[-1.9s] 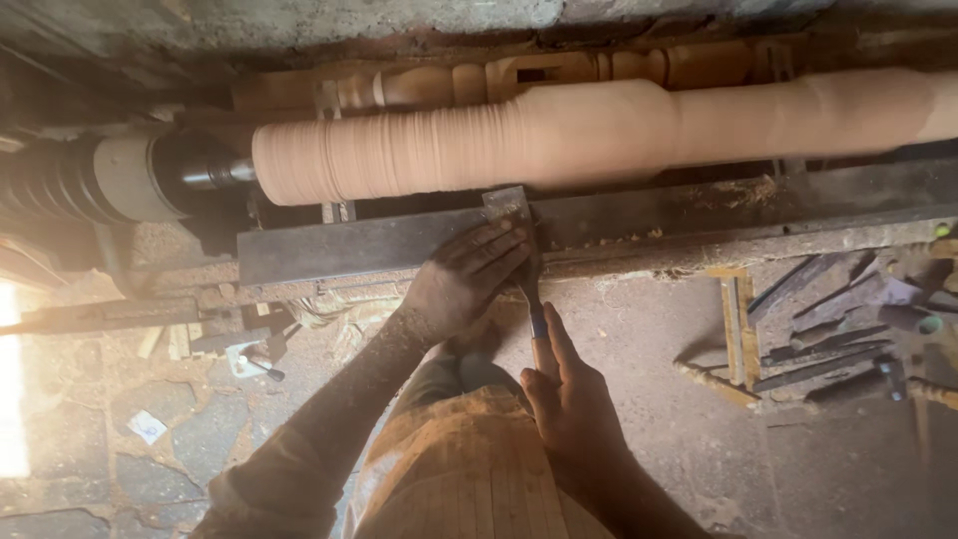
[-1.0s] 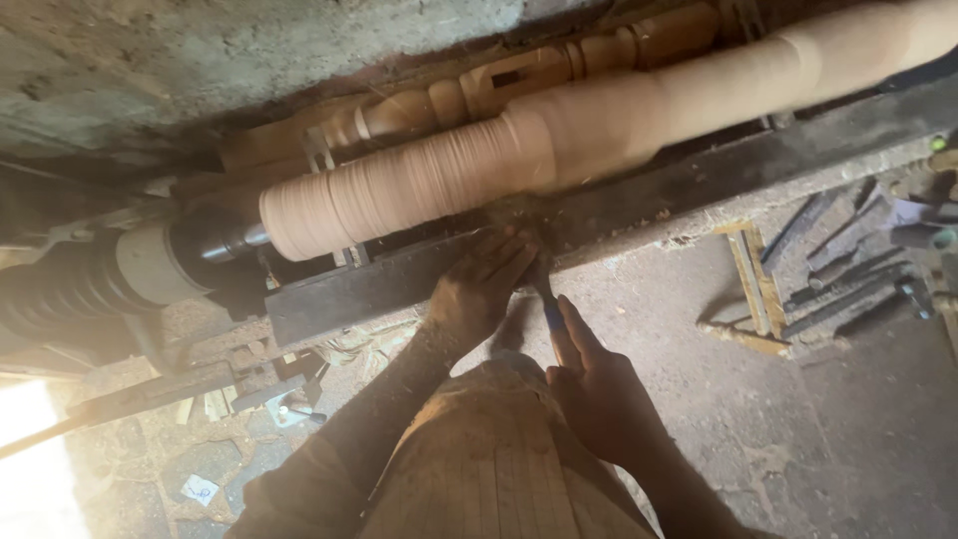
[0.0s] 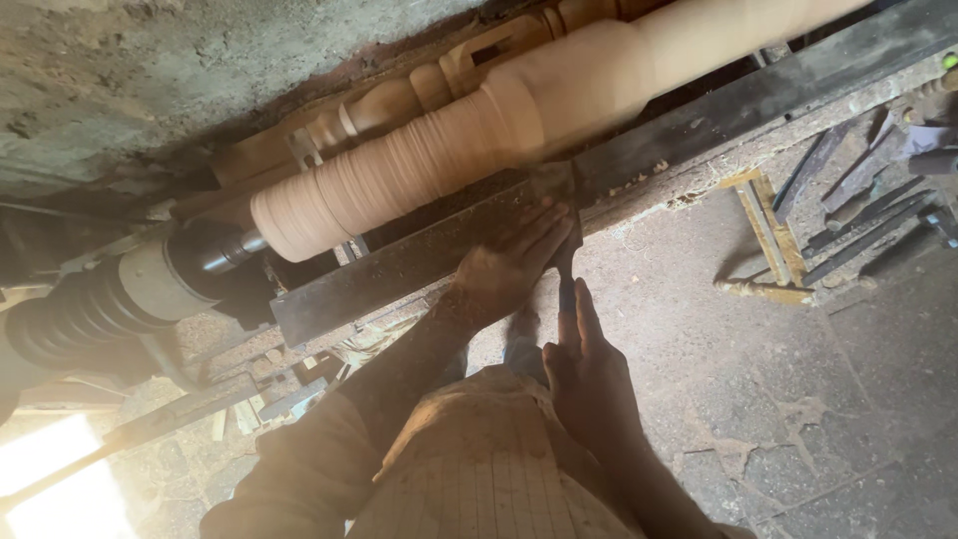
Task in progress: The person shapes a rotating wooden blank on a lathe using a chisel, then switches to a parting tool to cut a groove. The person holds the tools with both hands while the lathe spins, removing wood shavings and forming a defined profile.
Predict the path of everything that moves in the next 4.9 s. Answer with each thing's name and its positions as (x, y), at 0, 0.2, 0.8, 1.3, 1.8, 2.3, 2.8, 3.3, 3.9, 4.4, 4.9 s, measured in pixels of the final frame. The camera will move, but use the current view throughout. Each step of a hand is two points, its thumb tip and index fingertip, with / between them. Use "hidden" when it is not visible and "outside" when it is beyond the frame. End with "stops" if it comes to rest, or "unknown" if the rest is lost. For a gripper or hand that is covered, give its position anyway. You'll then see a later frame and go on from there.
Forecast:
wide flat chisel with blue-banded handle: (566, 269) (562, 268) (550, 271) (545, 271) (544, 269) (539, 270) (538, 268) (543, 270) (543, 268) (539, 268) (535, 268)
left hand: (551, 252)/(569, 219) (546, 251)/(565, 216) (535, 249)/(557, 214) (533, 253)/(557, 212) (529, 255)/(555, 211) (528, 255)/(552, 213) (532, 255)/(552, 212) (526, 250)/(553, 216) (525, 243)/(552, 211) (518, 252)/(553, 210) (527, 252)/(551, 215)
right hand: (547, 343)/(586, 280) (545, 345)/(584, 282) (526, 345)/(567, 285) (517, 344)/(556, 281) (513, 347)/(543, 278) (511, 352)/(542, 274) (504, 346)/(537, 275) (526, 341)/(552, 281) (528, 332)/(560, 278) (516, 349)/(555, 288) (501, 345)/(542, 274)

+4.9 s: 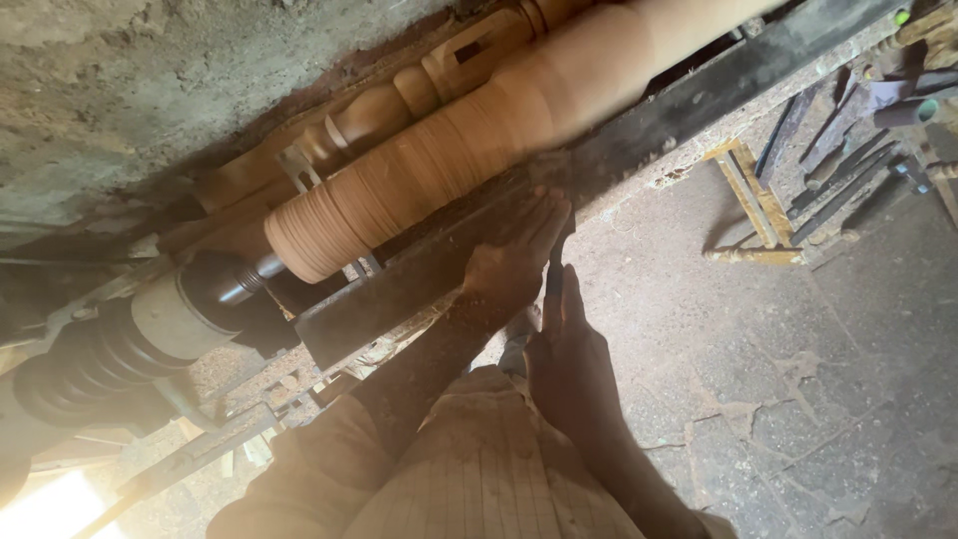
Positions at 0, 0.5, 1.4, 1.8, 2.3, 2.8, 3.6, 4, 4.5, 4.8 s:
wide flat chisel with blue-banded handle: (555, 259) (553, 260) (576, 253) (582, 244) (581, 245) (571, 251) (545, 272) (524, 285) (489, 308) (464, 320)
left hand: (541, 245)/(562, 204) (541, 246)/(560, 200) (553, 245)/(550, 208) (551, 232)/(545, 201) (544, 236)/(546, 208) (540, 243)/(543, 210) (523, 265)/(518, 227) (496, 274)/(494, 237) (466, 292)/(455, 259) (448, 305)/(436, 270)
right hand: (534, 339)/(566, 263) (531, 334)/(565, 262) (599, 317)/(595, 247) (615, 309)/(603, 235) (617, 308)/(604, 240) (605, 324)/(595, 249) (574, 345)/(564, 261) (552, 364)/(542, 277) (508, 386)/(512, 301) (478, 400)/(475, 303)

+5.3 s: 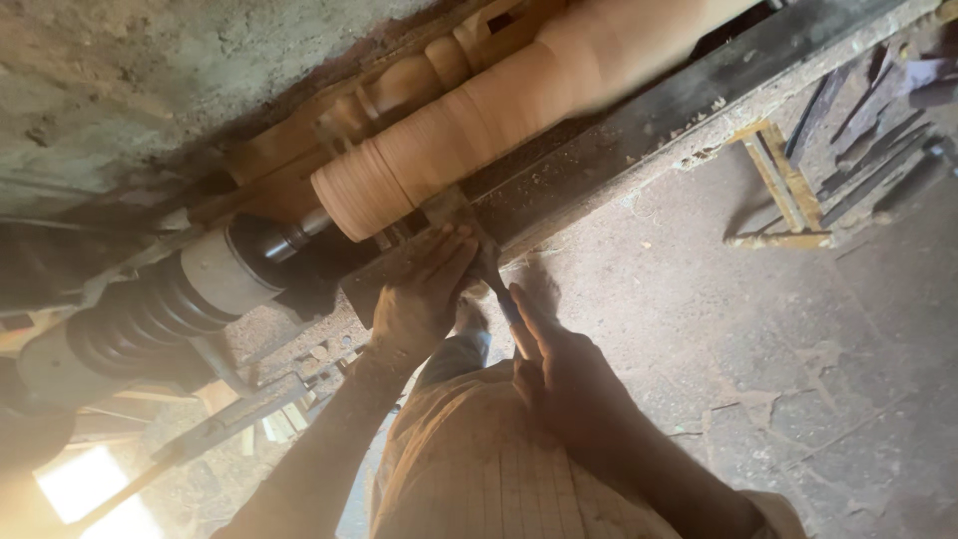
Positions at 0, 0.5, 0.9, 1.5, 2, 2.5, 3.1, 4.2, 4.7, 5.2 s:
wide flat chisel with blue-banded handle: (494, 280) (537, 258) (564, 245) (600, 227) (616, 218) (621, 212) (616, 217) (591, 232) (577, 240) (558, 251)
left hand: (472, 275)/(471, 241) (511, 249)/(513, 215) (542, 228)/(542, 194) (578, 214)/(578, 174) (584, 213)/(591, 165) (594, 212)/(595, 167) (586, 227)/(583, 168) (567, 234)/(560, 182) (555, 231)/(548, 191) (536, 240)/(528, 201)
right hand: (523, 365)/(521, 280) (561, 336)/(555, 244) (586, 320)/(586, 242) (631, 303)/(621, 226) (647, 292)/(637, 222) (660, 277)/(641, 202) (647, 287)/(635, 215) (620, 309)/(610, 227) (609, 320)/(598, 239) (589, 326)/(577, 241)

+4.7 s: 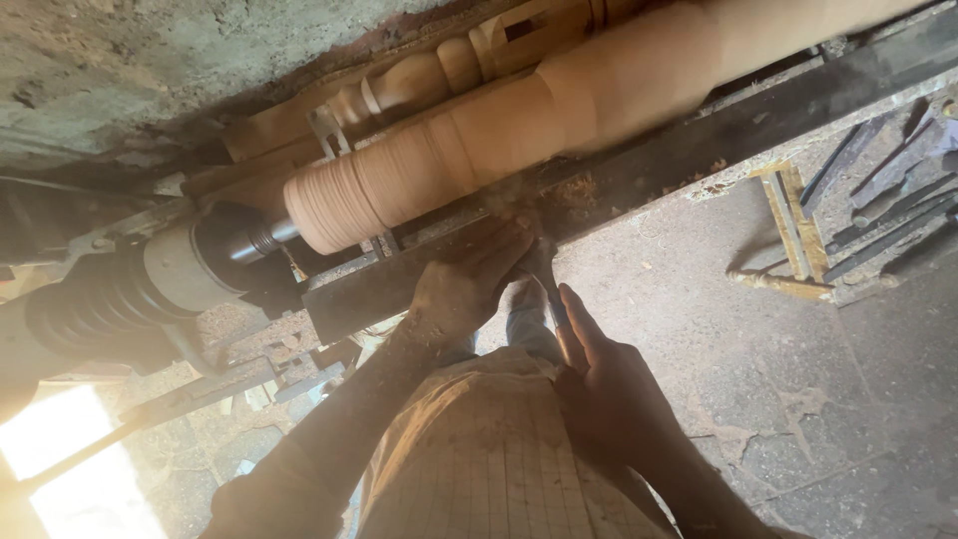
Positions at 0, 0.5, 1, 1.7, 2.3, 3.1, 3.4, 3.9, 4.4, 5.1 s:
wide flat chisel with blue-banded handle: (549, 284) (526, 294) (592, 321) (879, 293) (880, 225) (591, 277) (584, 271) (585, 271) (594, 266) (585, 269)
left hand: (528, 272)/(526, 232) (508, 278)/(505, 238) (463, 208)/(443, 127) (499, 152)/(475, 85) (478, 188)/(444, 105) (576, 270)/(585, 241) (562, 269)/(571, 232) (554, 255)/(568, 224) (551, 250)/(578, 218) (592, 266)/(607, 215)
right hand: (568, 372)/(573, 283) (544, 378)/(548, 287) (626, 401)/(621, 346) (843, 355)/(862, 317) (880, 269)/(868, 249) (607, 352)/(614, 280) (598, 349)/(605, 273) (599, 346)/(606, 272) (606, 341)/(615, 266) (549, 347)/(598, 275)

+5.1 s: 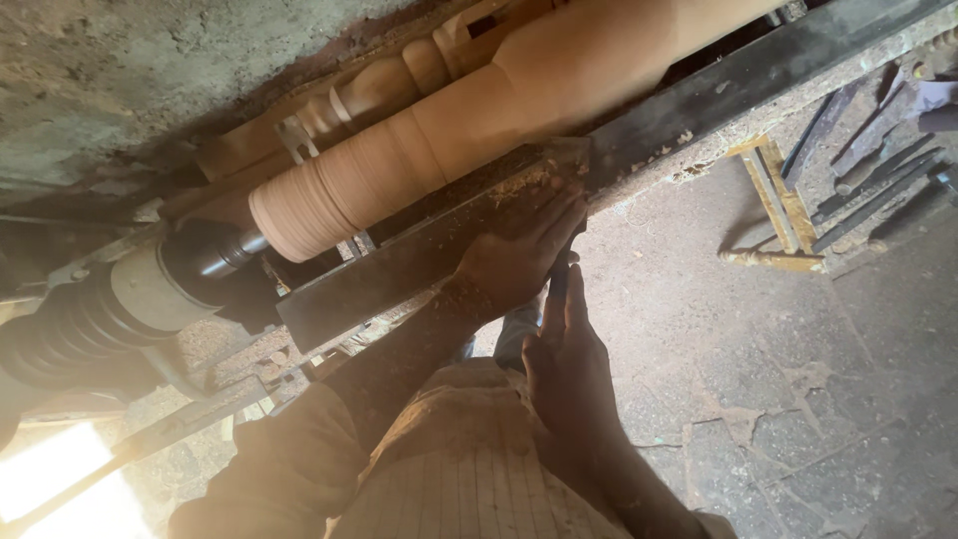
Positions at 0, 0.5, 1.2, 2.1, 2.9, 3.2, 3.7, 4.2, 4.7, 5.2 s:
wide flat chisel with blue-banded handle: (563, 255) (556, 254) (549, 254) (549, 253) (579, 243) (578, 242) (575, 242) (551, 258) (529, 285) (821, 344)
left hand: (570, 251)/(580, 199) (578, 256)/(576, 195) (575, 251)/(569, 193) (564, 246)/(568, 196) (546, 251)/(553, 207) (551, 247)/(551, 203) (551, 242)/(550, 199) (523, 246)/(522, 210) (501, 285)/(497, 245) (526, 322)/(527, 290)
right hand: (534, 337)/(576, 260) (528, 340)/(565, 260) (518, 336)/(558, 262) (521, 342)/(558, 256) (612, 327)/(607, 252) (614, 325)/(604, 252) (613, 326)/(598, 247) (583, 342)/(574, 254) (550, 375)/(553, 281) (803, 428)/(825, 359)

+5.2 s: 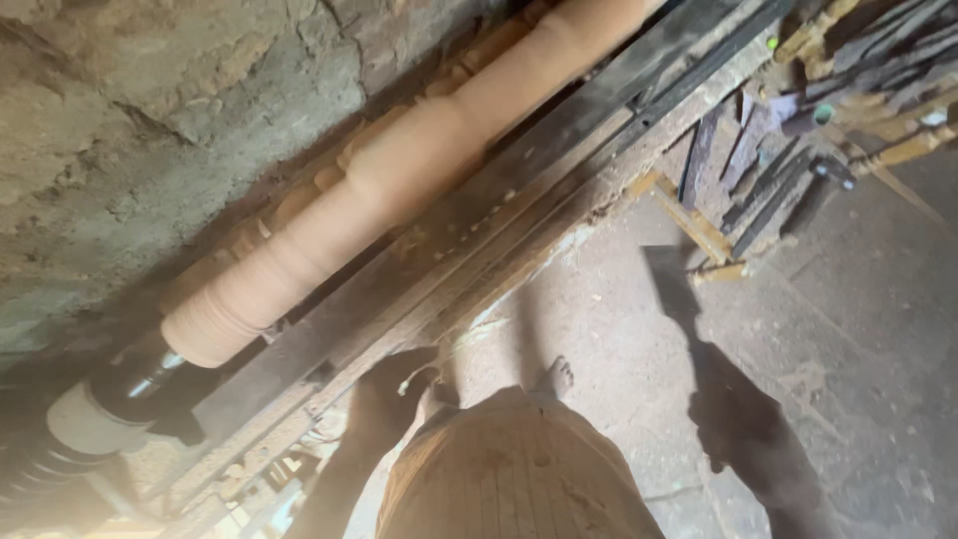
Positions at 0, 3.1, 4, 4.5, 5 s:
wide flat chisel with blue-banded handle: (693, 337) (786, 145) hidden hidden hidden
long narrow dark metal parting tool: hidden (822, 166) (780, 245) (779, 265) (752, 255)
right hand: (704, 420)/(708, 350) (794, 180)/(796, 179) (815, 319)/(805, 335) (800, 306)/(799, 326) (801, 275)/(814, 288)

